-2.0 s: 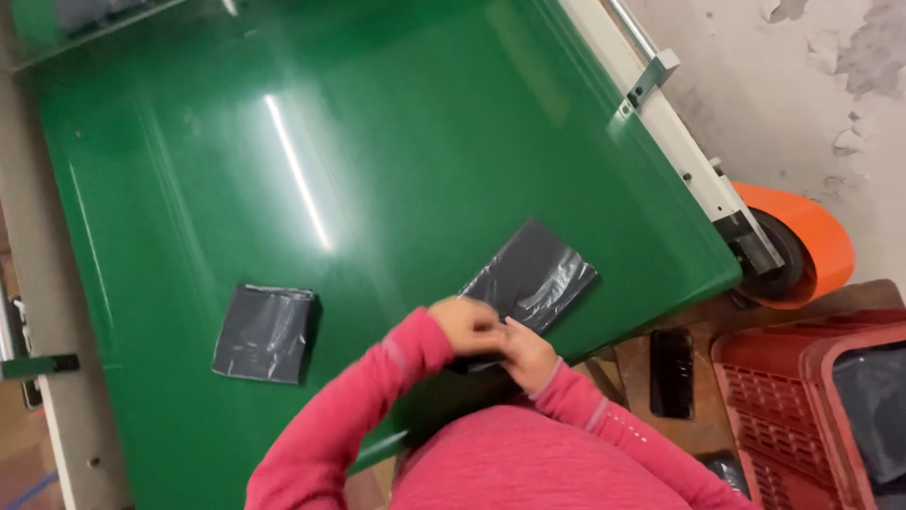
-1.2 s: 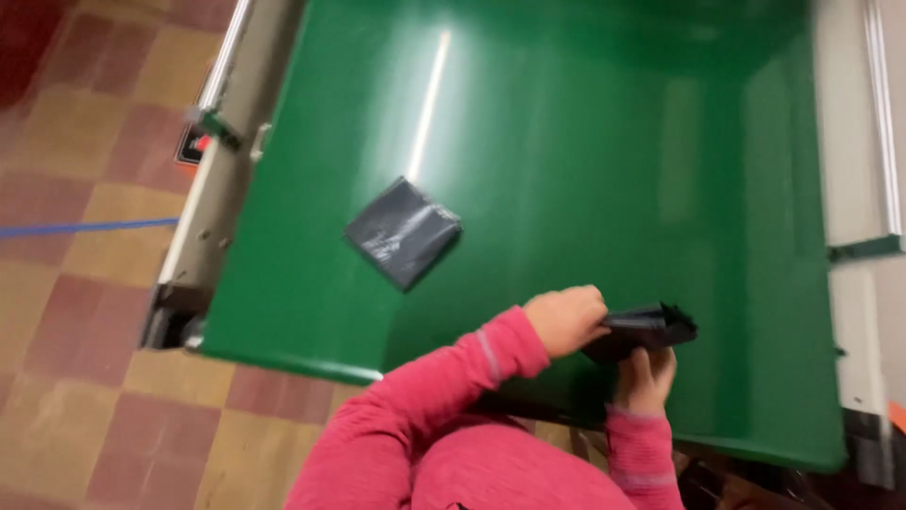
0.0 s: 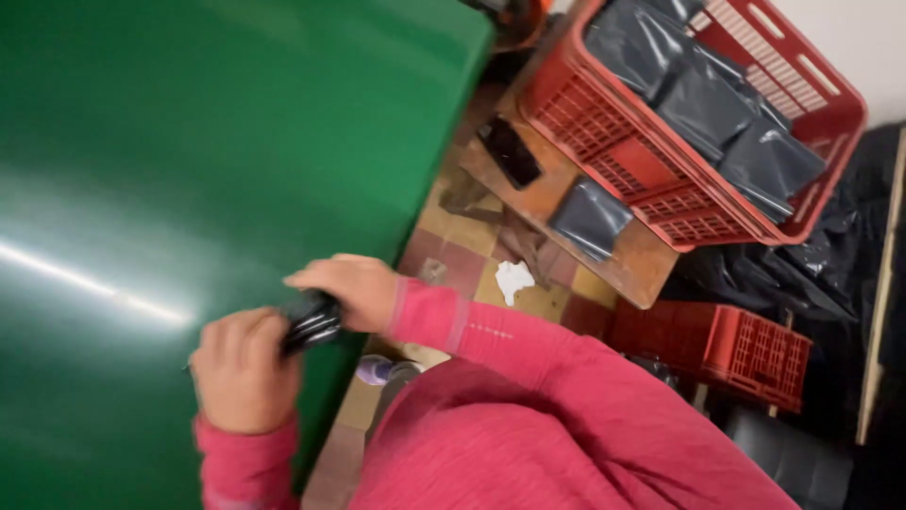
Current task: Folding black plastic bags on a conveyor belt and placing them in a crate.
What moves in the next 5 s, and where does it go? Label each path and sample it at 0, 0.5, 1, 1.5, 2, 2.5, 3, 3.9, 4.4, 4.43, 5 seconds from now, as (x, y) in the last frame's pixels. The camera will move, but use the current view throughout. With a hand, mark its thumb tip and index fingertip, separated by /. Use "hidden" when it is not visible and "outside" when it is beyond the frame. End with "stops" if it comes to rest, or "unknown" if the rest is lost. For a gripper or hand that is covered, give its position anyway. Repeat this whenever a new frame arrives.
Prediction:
black plastic bag: (310, 317) (592, 211) (589, 230) stops
black plastic bag: hidden hidden outside outside (70, 409) (123, 437) (125, 476) (101, 361) (106, 433) (110, 437) (154, 442)
left hand: (288, 339)/(278, 322) (463, 297)/(457, 275) (415, 360)/(405, 384) outside outside outside outside outside outside/(5, 492) outside/(5, 503) outside
right hand: (333, 307)/(300, 275) (615, 213)/(619, 203) (591, 222)/(611, 206) (361, 390)/(351, 371) (327, 399)/(326, 403) (336, 399)/(317, 405) (311, 455)/(288, 419) outside (122, 396)/(94, 410) (131, 398)/(106, 412) outside

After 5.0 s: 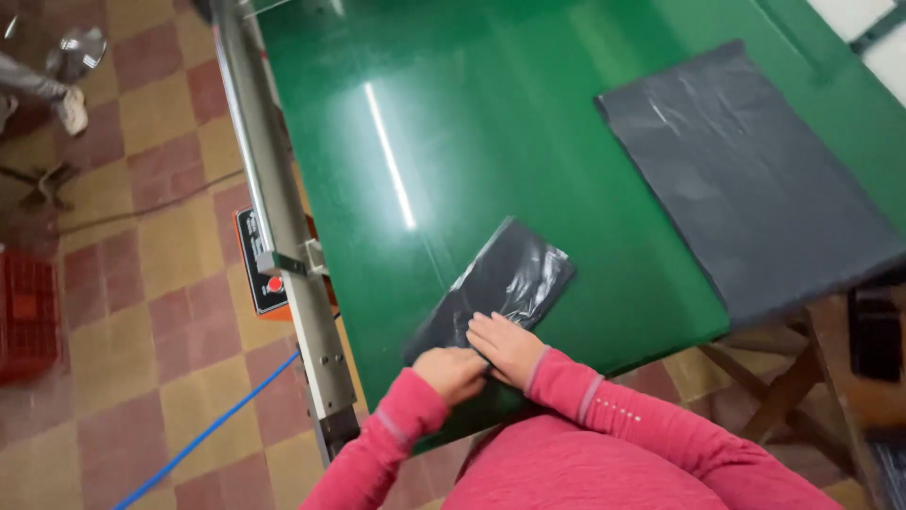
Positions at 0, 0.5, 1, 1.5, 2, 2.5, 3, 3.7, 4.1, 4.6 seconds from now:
black plastic bag: (495, 293) (517, 283) (493, 275) (493, 275) (493, 275) (493, 275) (493, 275) (493, 275) (493, 275) hidden
black plastic bag: (743, 181) (743, 181) (707, 193) (716, 192) (682, 202) (683, 198) (700, 199) (731, 224) (586, 247) (535, 268)
left hand: (475, 367)/(471, 363) (490, 272)/(473, 278) (724, 324)/(754, 302) (794, 209)/(799, 201) (642, 130)/(625, 133) (620, 153)/(644, 159) (681, 226)/(677, 200) (729, 177)/(709, 169) (587, 229)/(563, 222) (525, 239)/(493, 234)
right hand: (494, 366)/(474, 331) (556, 297)/(548, 299) (760, 313)/(725, 306) (873, 271)/(889, 235) (754, 103)/(770, 80) (774, 118)/(772, 100) (771, 211)/(763, 184) (764, 224)/(752, 213) (618, 249)/(612, 230) (556, 264)/(561, 242)

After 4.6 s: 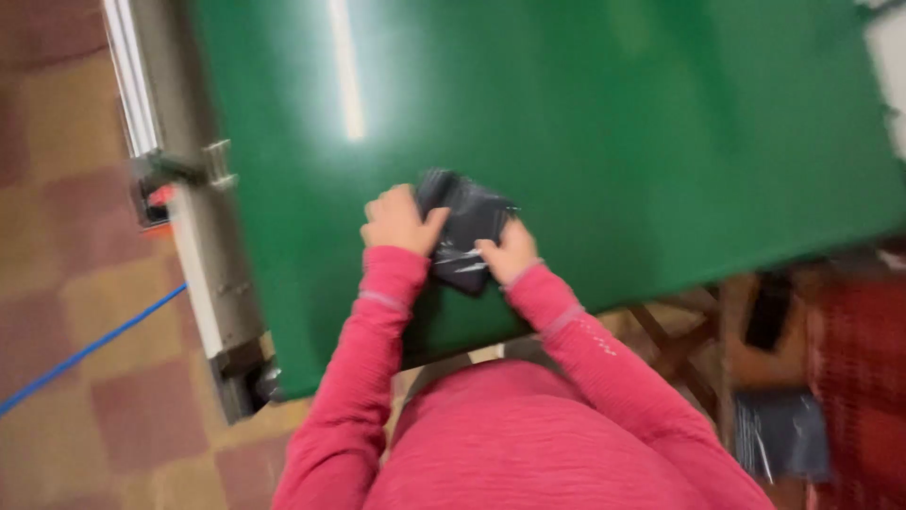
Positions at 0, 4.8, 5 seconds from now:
left hand: (445, 211)/(409, 198) (75, 196)/(69, 198) (285, 406)/(247, 349)

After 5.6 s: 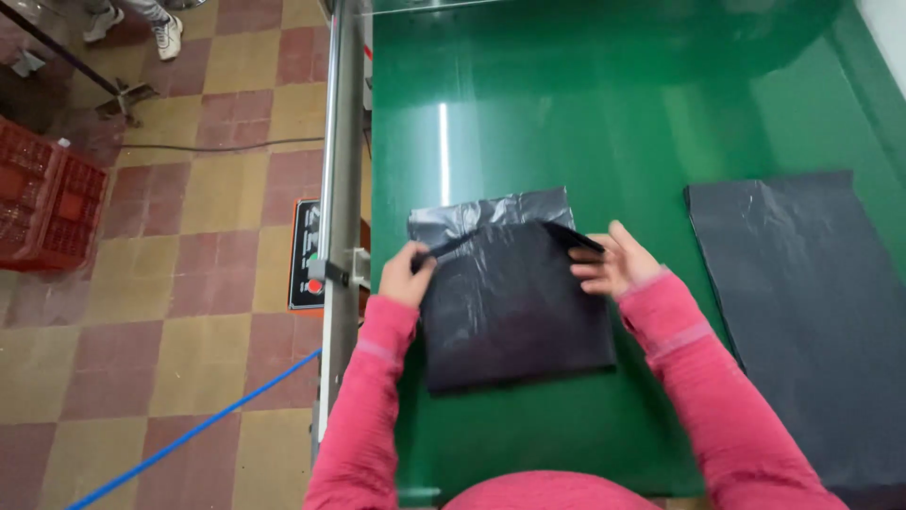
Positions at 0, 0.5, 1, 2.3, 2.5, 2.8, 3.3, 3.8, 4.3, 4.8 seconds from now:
black plastic bag: (512, 290) (513, 265) (506, 321) (527, 331) stops
black plastic bag: (807, 323) (807, 323) (807, 323) (820, 348) (833, 355) (897, 329) (823, 313) (824, 303) (837, 315) (841, 346)
left hand: (433, 264)/(426, 256) (472, 240)/(452, 218) (404, 305)/(431, 295) (748, 498)/(792, 481) (845, 498)/(875, 494) (905, 417)/outside (752, 245)/(734, 227) (699, 251)/(738, 260) (789, 367)/(804, 335) (846, 313)/(817, 338)
right hand: (618, 227)/(585, 241) (540, 206)/(545, 185) (575, 349)/(566, 338) (718, 490)/(714, 466) (817, 485)/(812, 465) outside (863, 249)/(895, 212) outside outside (820, 404)/(818, 385)

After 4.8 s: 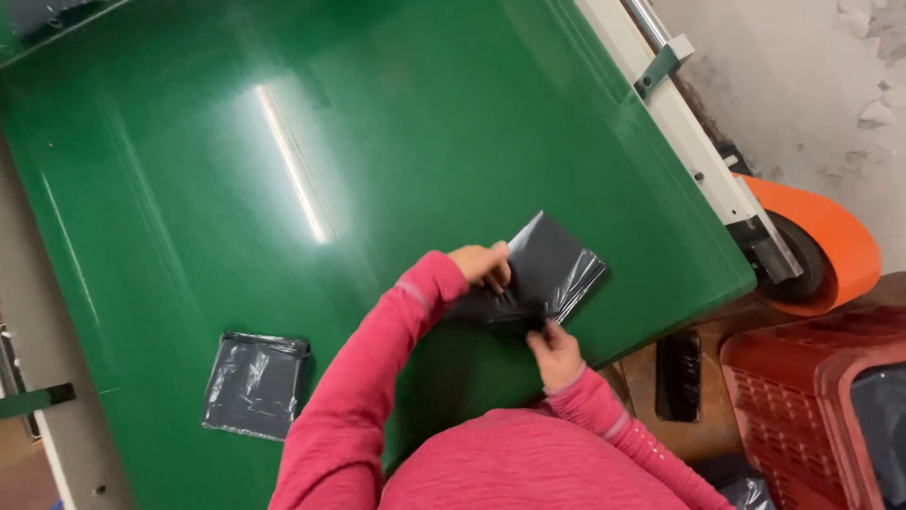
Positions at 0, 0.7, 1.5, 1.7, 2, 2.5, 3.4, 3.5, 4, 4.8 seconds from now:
black plastic bag: (256, 385) (256, 385) (265, 388) (430, 422) hidden hidden hidden hidden hidden hidden
black plastic bag: (541, 275) (369, 347) (283, 392) (437, 418) (722, 470) (691, 493) stops
black plastic bag: hidden hidden hidden hidden hidden (103, 269) (128, 438) (129, 446) (108, 496) (209, 287)
left hand: (507, 259)/(505, 284) (328, 384)/(310, 377) (257, 400)/(244, 382) (400, 469)/(400, 458) (485, 485)/(488, 470) outside/(428, 498) outside outside outside (106, 261)/(95, 256)
right hand: (532, 339)/(528, 321) (394, 351)/(392, 317) (292, 398)/(295, 343) (477, 425)/(492, 400) (743, 503)/(755, 495) (698, 496)/(728, 495) (370, 442)/(364, 429) (369, 444)/(364, 434) (338, 507)/(348, 464) (206, 196)/(228, 176)

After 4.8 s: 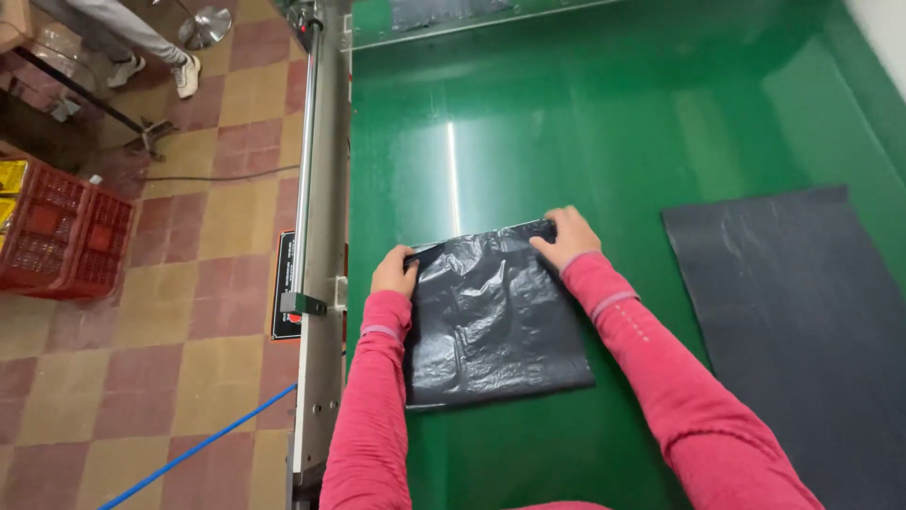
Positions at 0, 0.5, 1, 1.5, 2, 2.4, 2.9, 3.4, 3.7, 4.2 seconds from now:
black plastic bag: (495, 315) (482, 347) (487, 371) (506, 366) (520, 384) (506, 378) stops
black plastic bag: (793, 340) (793, 340) (793, 340) (793, 340) (793, 340) (745, 365) (728, 348) (708, 357) (721, 338) (749, 373)
left hand: (416, 259)/(409, 251) (371, 303)/(428, 299) (429, 423)/(418, 392) (467, 358)/(467, 382) (551, 401)/(522, 379) outside (753, 328)/(745, 325) (691, 283)/(664, 270) (731, 306)/(718, 295) (734, 393)/(703, 356)
right hand: (531, 235)/(545, 221) (532, 313)/(526, 299) (545, 423)/(535, 403) (521, 417)/(517, 406) (626, 498)/(602, 508) outside (905, 377)/outside (814, 285)/(825, 255) (844, 282)/(851, 266) outside/(900, 425)

